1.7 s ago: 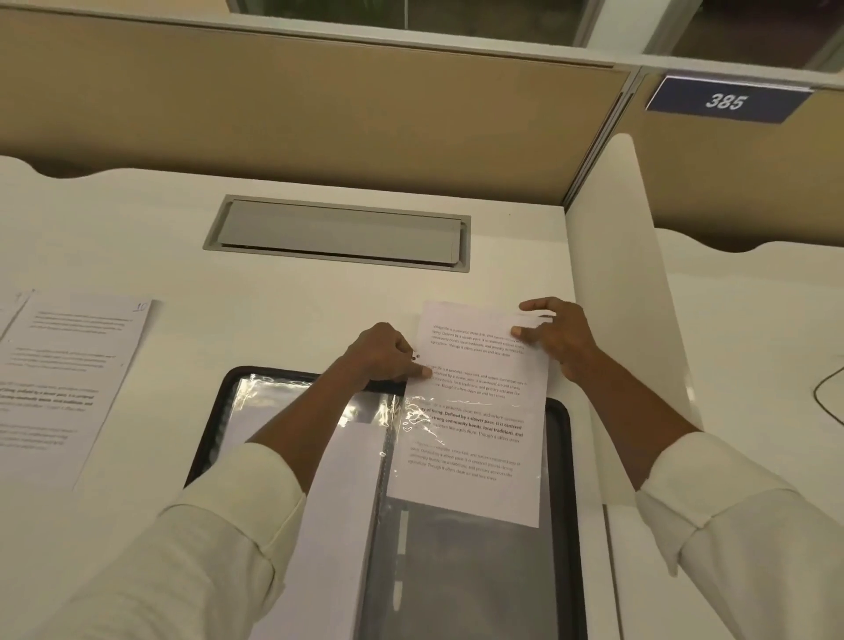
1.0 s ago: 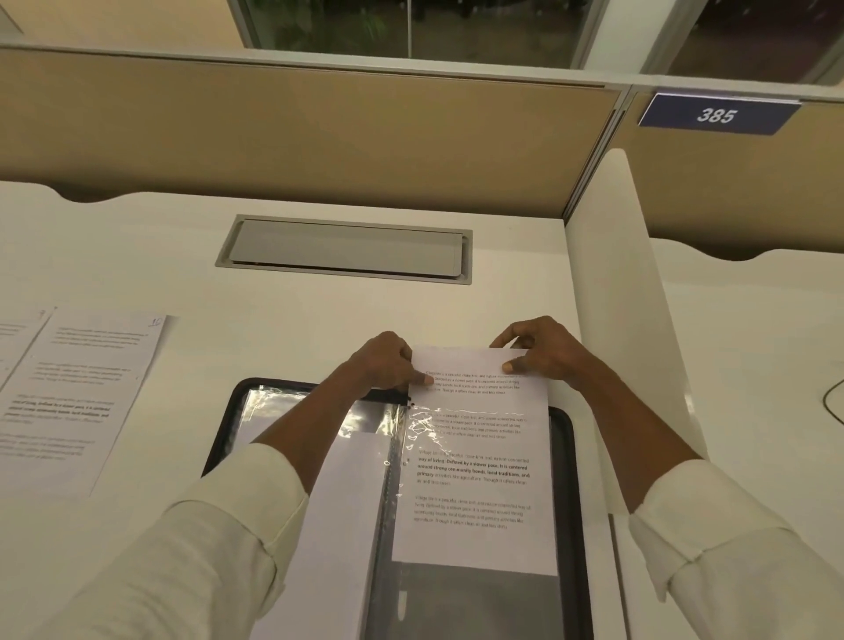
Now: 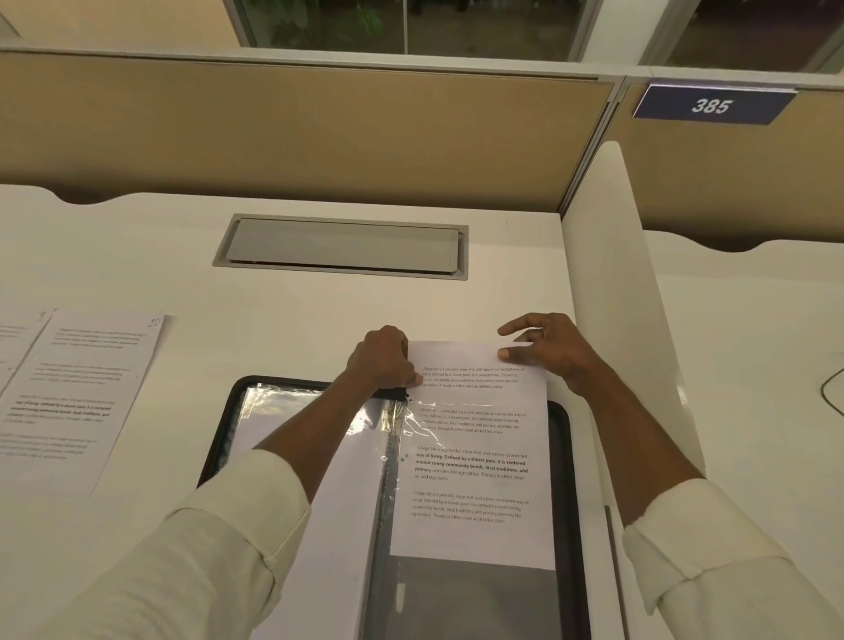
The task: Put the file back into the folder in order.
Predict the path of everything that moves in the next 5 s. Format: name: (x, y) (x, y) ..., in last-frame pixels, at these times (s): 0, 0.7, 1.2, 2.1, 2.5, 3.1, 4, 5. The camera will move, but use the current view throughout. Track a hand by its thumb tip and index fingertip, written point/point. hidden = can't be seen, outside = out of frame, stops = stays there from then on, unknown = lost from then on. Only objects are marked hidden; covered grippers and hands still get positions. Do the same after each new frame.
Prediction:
printed paper sheet: (475, 446) (470, 465) (469, 491) (465, 511) (466, 519) (478, 527) (474, 555) (482, 569)
clear plastic sleeve: (468, 534) (468, 534) (468, 534) (464, 543) (464, 544) (473, 554) (470, 572) (482, 558)
left hand: (418, 382)/(403, 361) (426, 370)/(410, 350) (417, 389)/(411, 374) (403, 406)/(398, 384) (415, 500)/(367, 453) (433, 607)/(362, 540) outside/(360, 583) (479, 607)/(434, 564)
right hand: (499, 354)/(504, 337) (499, 384)/(494, 367) (500, 396)/(495, 383) (457, 437)/(452, 399) (449, 424)/(455, 401) (442, 420)/(443, 406) (427, 443)/(432, 431) (504, 518)/(513, 480)

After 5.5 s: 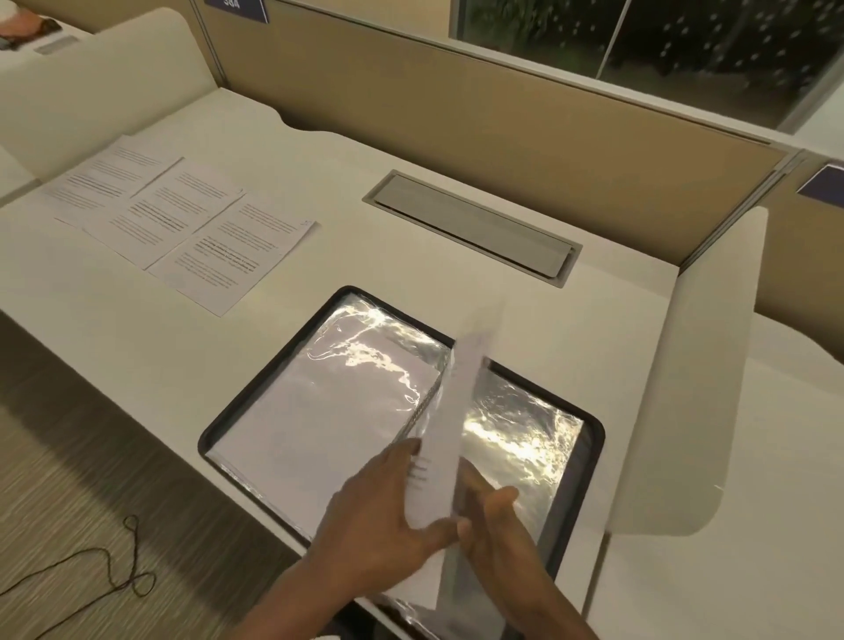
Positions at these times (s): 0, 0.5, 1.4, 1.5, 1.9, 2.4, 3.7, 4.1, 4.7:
printed paper sheet: (442, 455) (344, 401) (278, 441) stops
printed paper sheet: (105, 182) (105, 182) (105, 182) (105, 182) (105, 182) (105, 182) (106, 184) (93, 174) (135, 247)
clear plastic sleeve: (446, 442) (356, 399) (387, 343) stops
left hand: (480, 518)/(439, 439) (293, 399)/(279, 390) (239, 381)/(220, 382) (231, 366)/(215, 369) (184, 301)/(169, 310) (108, 226)/(89, 229) (80, 174)/(60, 152) (47, 140)/(46, 142) (98, 202)/(93, 198)
right hand: (474, 469)/(429, 447) (344, 432)/(327, 409) (248, 388)/(261, 378) (233, 377)/(244, 369) (182, 333)/(196, 332) (116, 243)/(132, 242) (106, 177)/(115, 179) (101, 169)/(105, 169) (141, 250)/(151, 258)

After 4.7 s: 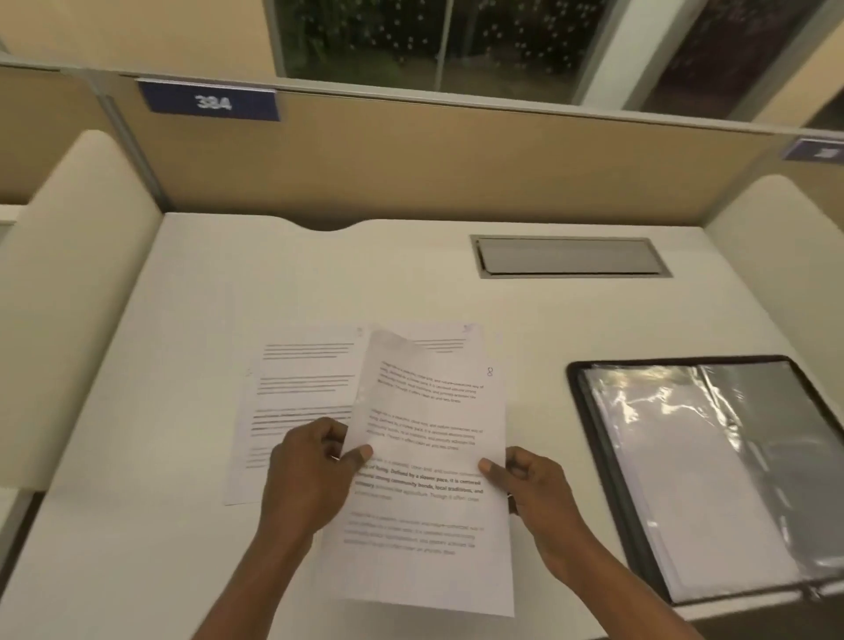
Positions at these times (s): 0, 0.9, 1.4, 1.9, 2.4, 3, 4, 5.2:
printed paper sheet: (425, 468) (713, 512) (752, 447) (768, 427) (788, 400) (733, 332) (749, 283) (744, 286)
clear plastic sleeve: (798, 462) (798, 462) (798, 462) (798, 462) (798, 462) (798, 462) outside outside
left hand: (371, 447)/(358, 447) (679, 491)/(665, 474) (719, 427)/(713, 415) (739, 409)/(728, 401) (764, 407)/(753, 413) (832, 426)/(780, 417) (816, 419)/(808, 414) (815, 386)/(812, 398)
right hand: (484, 464)/(482, 466) (798, 511)/(790, 508) (819, 414)/(842, 387) (816, 389)/(803, 370) (784, 359)/(766, 341) (752, 296)/(737, 282) (780, 251)/(777, 240) (753, 246)/(733, 242)

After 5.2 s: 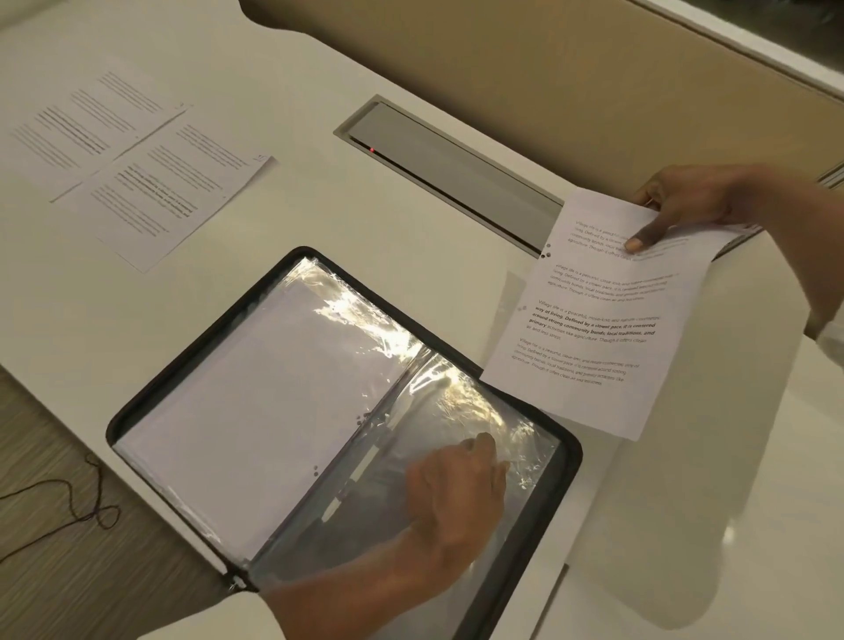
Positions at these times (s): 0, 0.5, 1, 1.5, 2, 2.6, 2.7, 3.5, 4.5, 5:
printed paper sheet: (600, 317) (538, 320) (532, 320) (523, 323) (527, 322) (514, 324) (515, 327) (519, 325) (518, 341) (528, 326)
clear plastic sleeve: (402, 495) (410, 498) (421, 507) (419, 509) (423, 511) (418, 522) (417, 519) (428, 513) stops
left hand: (511, 461)/(489, 467) (508, 480)/(491, 489) (491, 437)/(458, 372) (484, 456)/(463, 380) (483, 460)/(460, 377) (474, 471)/(457, 382) (484, 471)/(468, 379) (540, 432)/(531, 419) (566, 433)/(547, 427) (546, 444)/(542, 419)
right hand: (633, 255)/(623, 242) (557, 259)/(554, 245) (541, 254)/(548, 245) (581, 274)/(583, 266) (570, 327)/(571, 318) (554, 344)/(552, 334) (556, 349)/(553, 340) (562, 342)/(565, 338) (552, 369)/(576, 381) (562, 361)/(573, 369)

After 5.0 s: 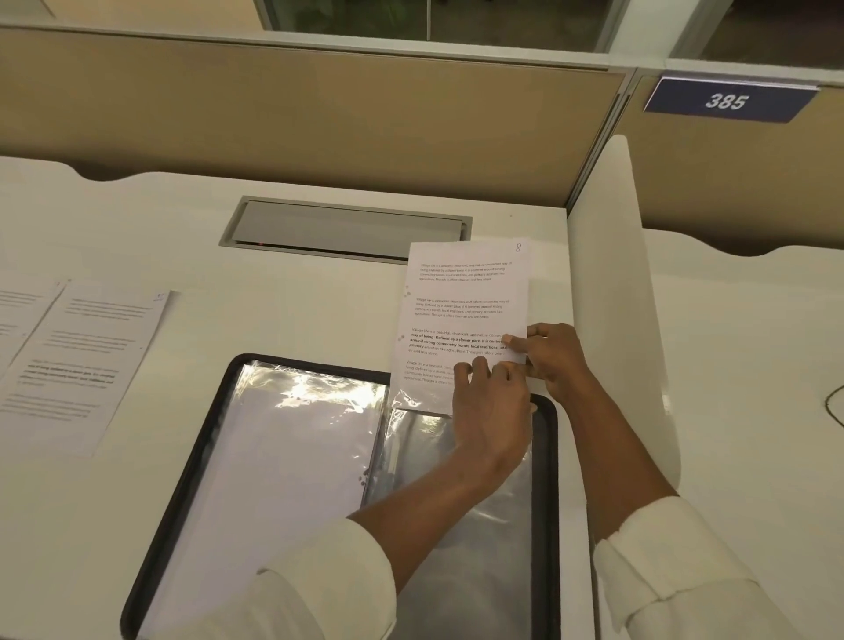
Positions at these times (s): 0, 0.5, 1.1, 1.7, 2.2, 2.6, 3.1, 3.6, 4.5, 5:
printed paper sheet: (462, 327) (461, 334) (472, 355) (463, 372) (462, 403) (458, 424) (454, 465) (449, 499) (444, 507) (447, 520)
clear plastic sleeve: (459, 528) (455, 526) (450, 513) (450, 513) (450, 513) (450, 513) (450, 513) (450, 513) (445, 513) (452, 512)
left hand: (521, 415)/(508, 396) (522, 389)/(511, 388) (421, 340)/(403, 342) (409, 369)/(395, 359) (412, 369)/(400, 354) (411, 356)/(397, 346) (412, 359)/(402, 345) (399, 386)/(403, 380) (404, 468)/(369, 429) (407, 614)/(347, 534)
right hand: (501, 342)/(513, 344) (499, 343)/(509, 351) (512, 366)/(526, 371) (513, 361)/(526, 358) (515, 358)/(532, 353) (507, 380)/(522, 365) (507, 384)/(514, 363) (506, 386)/(503, 386) (472, 410)/(477, 408) (433, 432)/(449, 405)

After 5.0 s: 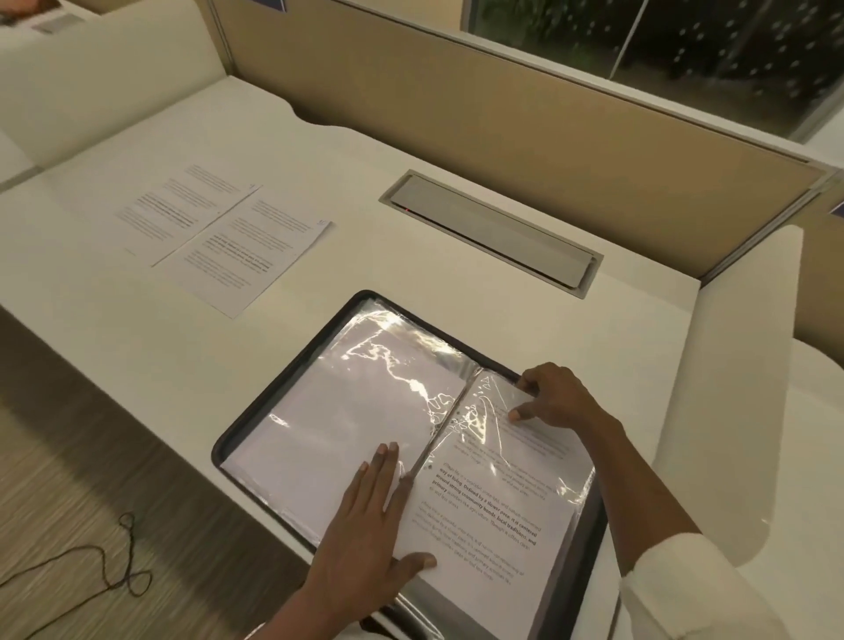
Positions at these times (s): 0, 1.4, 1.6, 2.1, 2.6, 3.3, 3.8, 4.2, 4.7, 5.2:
printed paper sheet: (491, 501) (482, 513) (480, 514) (485, 516) (450, 463) (360, 431) (375, 433) (395, 392) stops
clear plastic sleeve: (491, 501) (484, 511) (484, 508) (492, 506) (457, 458) (365, 421) (379, 424) (397, 384) stops
left hand: (439, 553)/(409, 466) (435, 582)/(411, 476) (434, 581)/(411, 475) (444, 568)/(418, 474) (466, 505)/(448, 491) (279, 423)/(262, 429) (277, 427)/(251, 421) (263, 424)/(246, 420) (185, 321)/(162, 331) (117, 201)/(97, 203)
right hand: (506, 420)/(529, 404) (522, 440)/(541, 425) (535, 442)/(568, 440) (538, 494)/(579, 486) (487, 544)/(465, 476) (263, 553)/(315, 461) (274, 472)/(307, 446) (267, 439)/(279, 423) (200, 332)/(209, 326) (146, 211)/(169, 207)

